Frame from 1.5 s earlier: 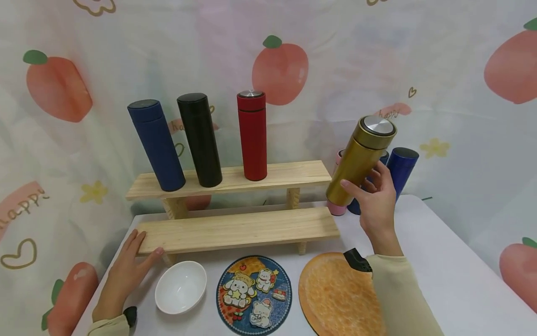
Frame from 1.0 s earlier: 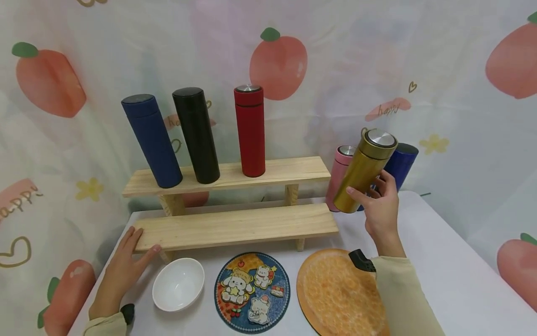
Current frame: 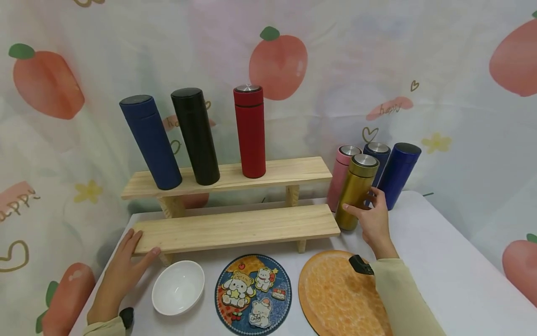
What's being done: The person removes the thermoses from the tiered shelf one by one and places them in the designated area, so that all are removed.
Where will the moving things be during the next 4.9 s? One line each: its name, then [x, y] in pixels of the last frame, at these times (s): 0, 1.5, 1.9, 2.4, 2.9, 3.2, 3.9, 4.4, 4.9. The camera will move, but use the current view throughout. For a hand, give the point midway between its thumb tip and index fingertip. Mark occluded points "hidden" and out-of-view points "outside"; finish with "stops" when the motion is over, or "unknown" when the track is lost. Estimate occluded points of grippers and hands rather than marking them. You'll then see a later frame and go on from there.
right hand: [366, 195] [367, 192] [376, 180] [377, 171] [329, 169] [302, 158] [267, 131] [259, 127] [262, 129]

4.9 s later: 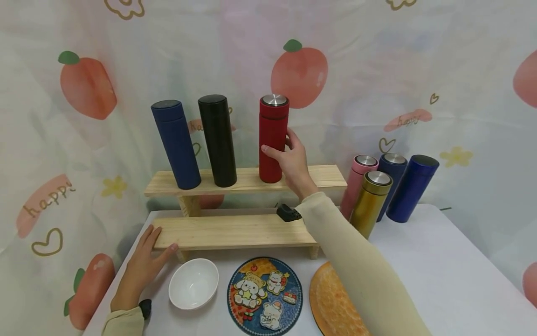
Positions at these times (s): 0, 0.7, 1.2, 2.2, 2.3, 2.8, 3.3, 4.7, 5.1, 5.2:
red thermos: [273, 138] [282, 148] [296, 168] [339, 189] [346, 187] [378, 184] [406, 186] [404, 204] [400, 205] [399, 205]
right hand: [281, 135] [289, 148] [303, 168] [346, 186] [353, 184] [384, 181] [411, 180] [414, 199] [409, 200] [408, 200]

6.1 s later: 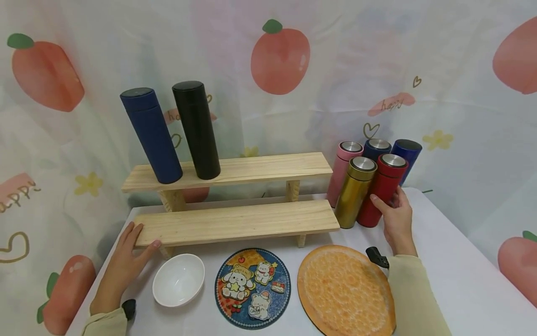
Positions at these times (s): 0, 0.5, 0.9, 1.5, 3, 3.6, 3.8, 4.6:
black thermos: [197, 130] [197, 130] [197, 130] [197, 130] [198, 132] [201, 134] [204, 137] [243, 145]
right hand: [393, 185] [424, 166] [417, 157] [304, 159] [209, 132] [213, 136] [216, 139] [252, 149]

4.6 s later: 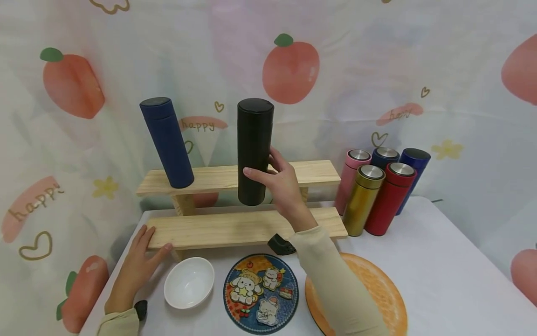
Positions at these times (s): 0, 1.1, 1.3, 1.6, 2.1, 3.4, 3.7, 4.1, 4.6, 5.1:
black thermos: [254, 151] [330, 168] [352, 168] [379, 171] [420, 171] [428, 195] [423, 197] [420, 197] stops
right hand: [263, 156] [336, 172] [356, 170] [381, 172] [422, 171] [432, 194] [429, 196] [424, 196] [421, 195] [446, 186]

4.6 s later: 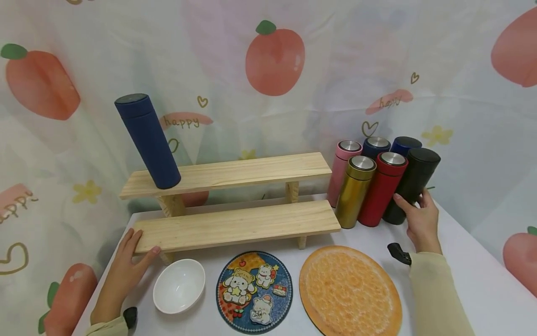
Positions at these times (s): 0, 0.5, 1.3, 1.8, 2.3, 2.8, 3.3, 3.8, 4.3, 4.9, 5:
matte navy thermos with dark lid: [149, 141] [149, 141] [149, 141] [149, 141] [149, 141] [149, 141] [149, 141] [148, 142] [149, 143] [159, 146] [164, 147]
right hand: [414, 185] [438, 175] [408, 157] [338, 174] [282, 191] [225, 178] [183, 157] [168, 147] [166, 148] [176, 154] [180, 154]

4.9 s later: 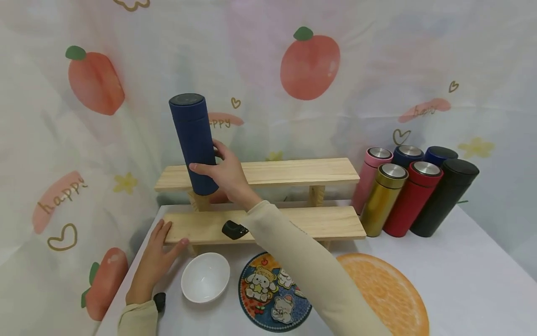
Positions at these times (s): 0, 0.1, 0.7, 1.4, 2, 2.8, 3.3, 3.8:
matte navy thermos with dark lid: [195, 144] [199, 145] [247, 153] [279, 165] [317, 173] [376, 182] [400, 196] [399, 211]
right hand: [211, 152] [215, 152] [258, 161] [290, 172] [328, 179] [382, 189] [407, 201] [409, 215]

